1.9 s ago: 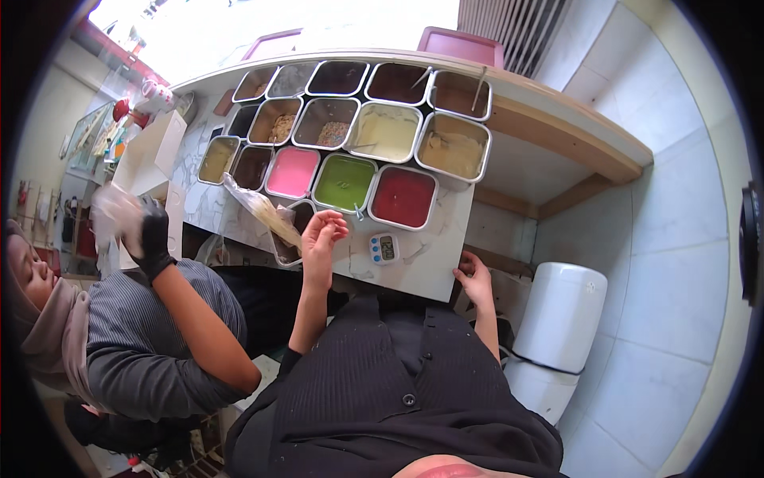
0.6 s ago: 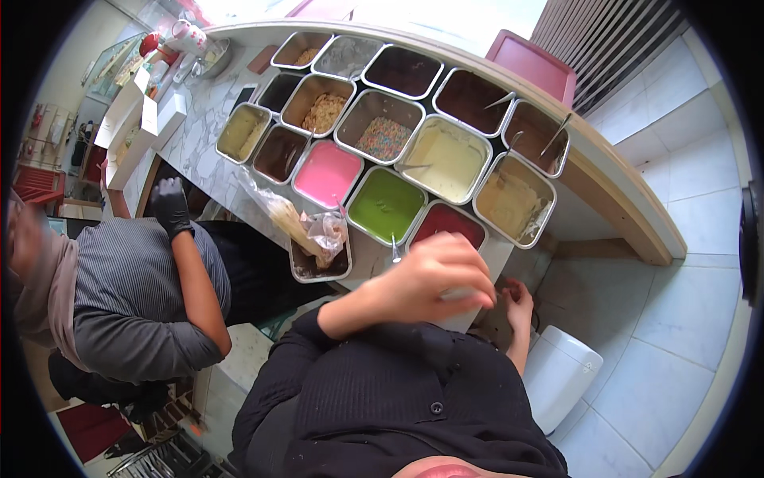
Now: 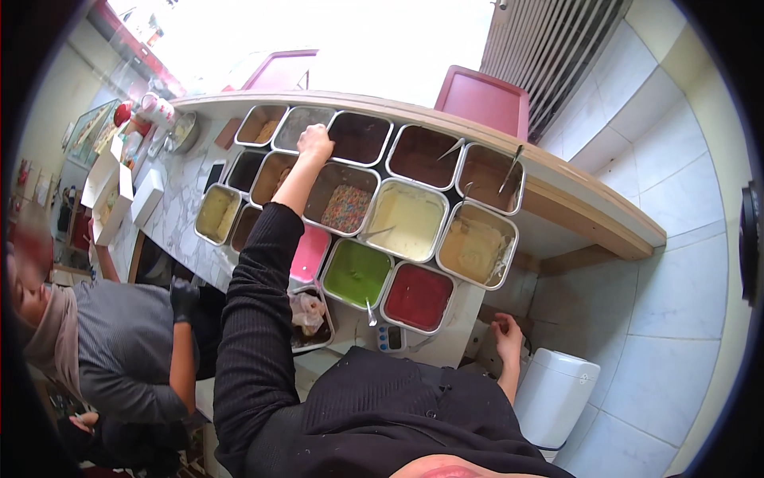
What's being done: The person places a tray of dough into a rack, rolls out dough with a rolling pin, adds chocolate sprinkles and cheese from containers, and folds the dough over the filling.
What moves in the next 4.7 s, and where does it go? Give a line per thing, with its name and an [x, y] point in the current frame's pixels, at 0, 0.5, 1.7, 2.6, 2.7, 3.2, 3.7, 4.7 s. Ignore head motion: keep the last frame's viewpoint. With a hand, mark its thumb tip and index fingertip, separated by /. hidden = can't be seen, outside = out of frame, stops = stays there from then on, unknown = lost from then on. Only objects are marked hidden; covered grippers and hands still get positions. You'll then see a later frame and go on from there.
steel container of chocolate sprinkles: [358, 137] [363, 134] [340, 108] [453, 325] [459, 328] [443, 341] [334, 411] outside
steel container of grated cheese: [217, 214] [217, 214] [217, 214] [217, 214] [222, 214] [185, 258] [269, 462] outside
left hand: [330, 142]/[321, 136] [333, 127]/[327, 125] [312, 111]/[311, 103] [190, 220]/[185, 226] [209, 228]/[209, 238] [198, 290]/[201, 276] outside/[275, 470] outside
right hand: [495, 325]/[498, 317] [494, 319]/[498, 311] [497, 314]/[497, 308] [471, 380]/[460, 333] [472, 382]/[463, 336] [456, 392]/[444, 356] [362, 447]/[343, 418] outside

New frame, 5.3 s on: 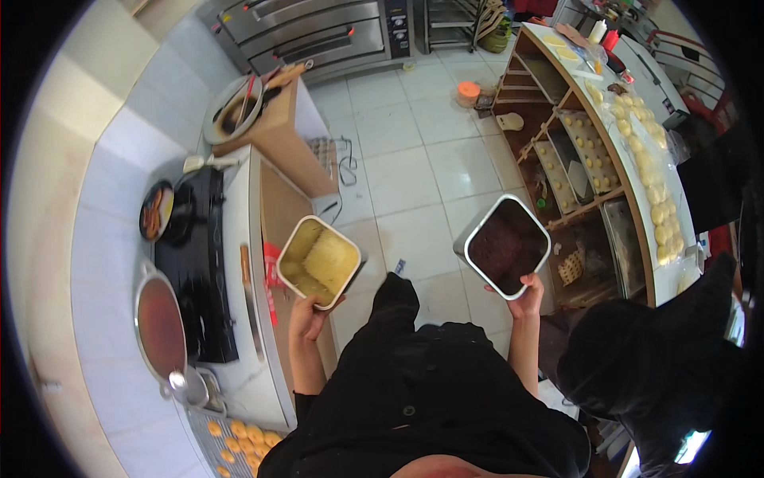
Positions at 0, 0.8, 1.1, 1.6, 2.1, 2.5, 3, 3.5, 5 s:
steel container of chocolate sprinkles: [505, 246] [561, 73] [557, 46] [578, 47] [582, 31] [600, 47] [598, 56] [587, 42] [538, 5]
steel container of grated cheese: [319, 262] [460, 32] [493, 8] [538, 11] [542, 10] [548, 4] [591, 38] [593, 45] [593, 45]
left hand: [322, 297]/[319, 273] [453, 35]/[452, 34] [484, 10]/[485, 9] [529, 9]/[529, 10] [530, 3]/outside outside [584, 32]/[592, 33] [582, 21]/[584, 26] [531, 1]/[522, 0]
right hand: [528, 279]/[516, 251] [566, 79]/[562, 79] [563, 48]/[560, 51] [579, 45]/[581, 51] [588, 32]/[589, 37] [598, 44]/[603, 51] [593, 48]/[599, 60] [585, 38]/[592, 49] [551, 8]/[551, 9]

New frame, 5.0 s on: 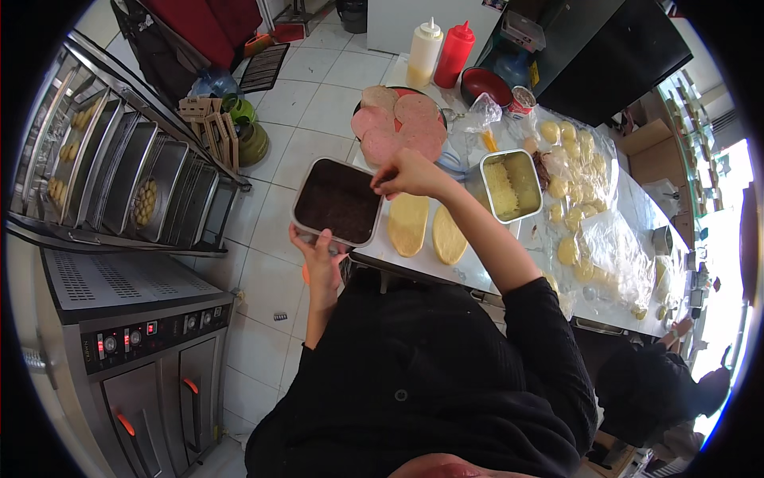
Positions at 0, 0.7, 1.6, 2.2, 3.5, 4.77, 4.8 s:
steel container of chocolate sprinkles: [338, 203] [301, 218] [300, 218] [299, 218] [311, 214] [353, 215] [350, 215]
left hand: [327, 231]/[297, 223] [292, 247]/[265, 243] unknown
right hand: [382, 193]/[378, 190] [417, 213]/[407, 210] [417, 211]/[410, 204] [417, 211]/[409, 207] [419, 232]/[413, 227] [371, 213]/[367, 208] [374, 207]/[371, 204]

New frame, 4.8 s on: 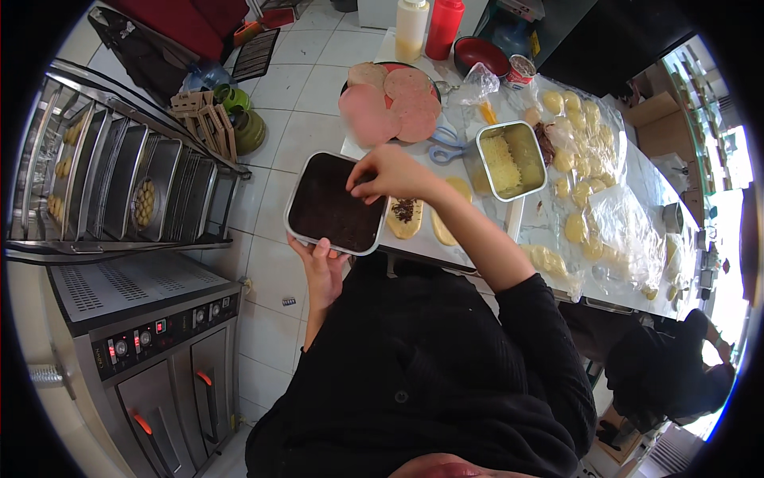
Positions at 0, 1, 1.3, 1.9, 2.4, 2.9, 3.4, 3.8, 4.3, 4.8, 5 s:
steel container of chocolate sprinkles: [337, 203] [297, 206] [295, 203] [301, 203] [302, 204] [304, 201] [363, 196] [345, 197] [313, 193] [323, 193] [332, 192]
left hand: [327, 239]/[295, 221] [287, 239]/[262, 232] [286, 237]/[260, 230] [291, 238]/[264, 230] [289, 239]/[268, 229] [291, 236]/[268, 226] [348, 235]/[308, 207] [334, 233]/[301, 211] [301, 227]/[273, 215] [313, 228]/[278, 214] [321, 229]/[284, 211]
right hand: [361, 195]/[357, 191] [397, 246]/[394, 213] [400, 225]/[400, 189] [398, 256]/[398, 216] [399, 234]/[402, 194] [407, 251]/[405, 215] [360, 220]/[355, 212] [385, 198]/[380, 188] [415, 200]/[402, 191] [413, 203]/[405, 196] [407, 196]/[402, 192]

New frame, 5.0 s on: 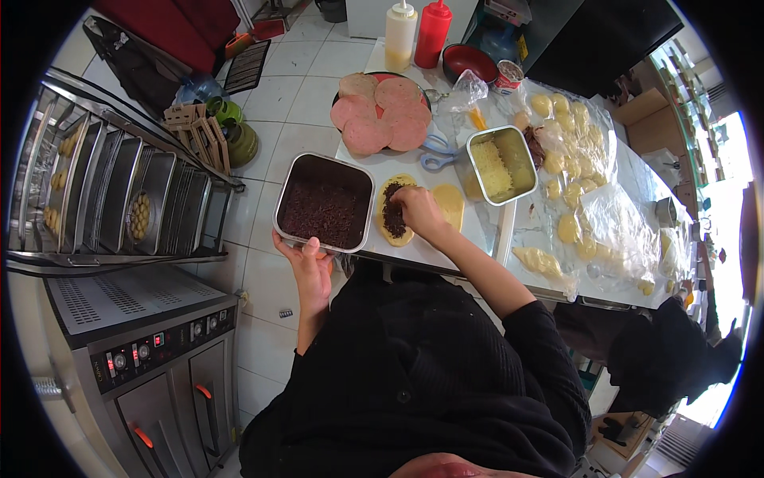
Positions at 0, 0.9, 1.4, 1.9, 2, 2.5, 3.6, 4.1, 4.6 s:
steel container of chocolate sprinkles: [325, 203] [332, 210] [386, 205] [393, 193] [387, 190] [334, 178] [326, 188] [336, 192] [365, 199]
left hand: [315, 240]/[278, 224] [325, 246]/[285, 225] [371, 242]/[330, 210] [377, 227]/[337, 199] [375, 224]/[332, 198] [324, 212]/[288, 200] [315, 222]/[287, 208] [322, 228]/[291, 210] [353, 238]/[309, 211]
right hand: [399, 205]/[394, 201] [400, 187]/[396, 173] [379, 218]/[371, 208] [385, 191]/[380, 194] [393, 185]/[388, 189] [446, 200]/[442, 198] [454, 219]/[443, 213] [456, 205]/[447, 200] [375, 215]/[373, 203]

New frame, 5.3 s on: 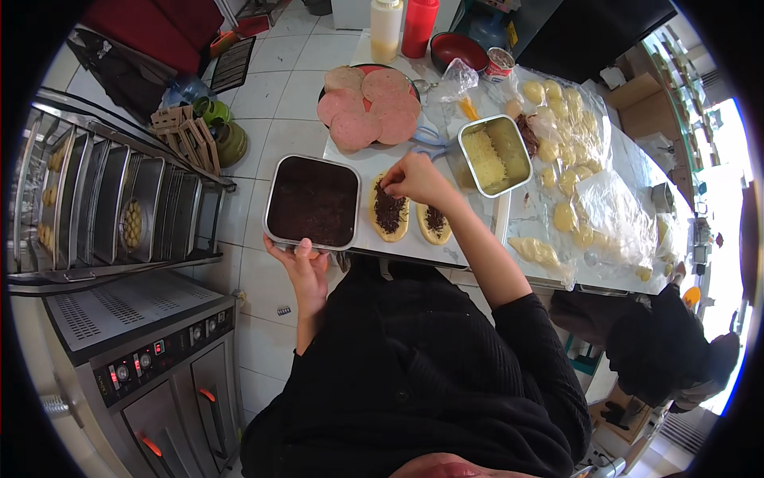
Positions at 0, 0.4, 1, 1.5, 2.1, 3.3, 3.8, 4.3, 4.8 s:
steel container of chocolate sprinkles: [312, 203] [294, 205] [305, 198] [376, 181] [377, 185] [265, 222] [270, 219] [269, 220] [276, 218]
left hand: [304, 241]/[272, 228] [287, 241]/[257, 234] [296, 235]/[266, 223] [348, 214]/[328, 178] [343, 211]/[342, 180] [250, 269]/[248, 244] [255, 264]/[253, 242] stops
right hand: [391, 191]/[386, 186] [396, 202]/[387, 200] [387, 171]/[379, 165] [394, 199]/[375, 175] [463, 157]/[464, 137] [496, 158]/[490, 151] [465, 182]/[464, 177] [442, 202]/[437, 191] [445, 229]/[438, 218]

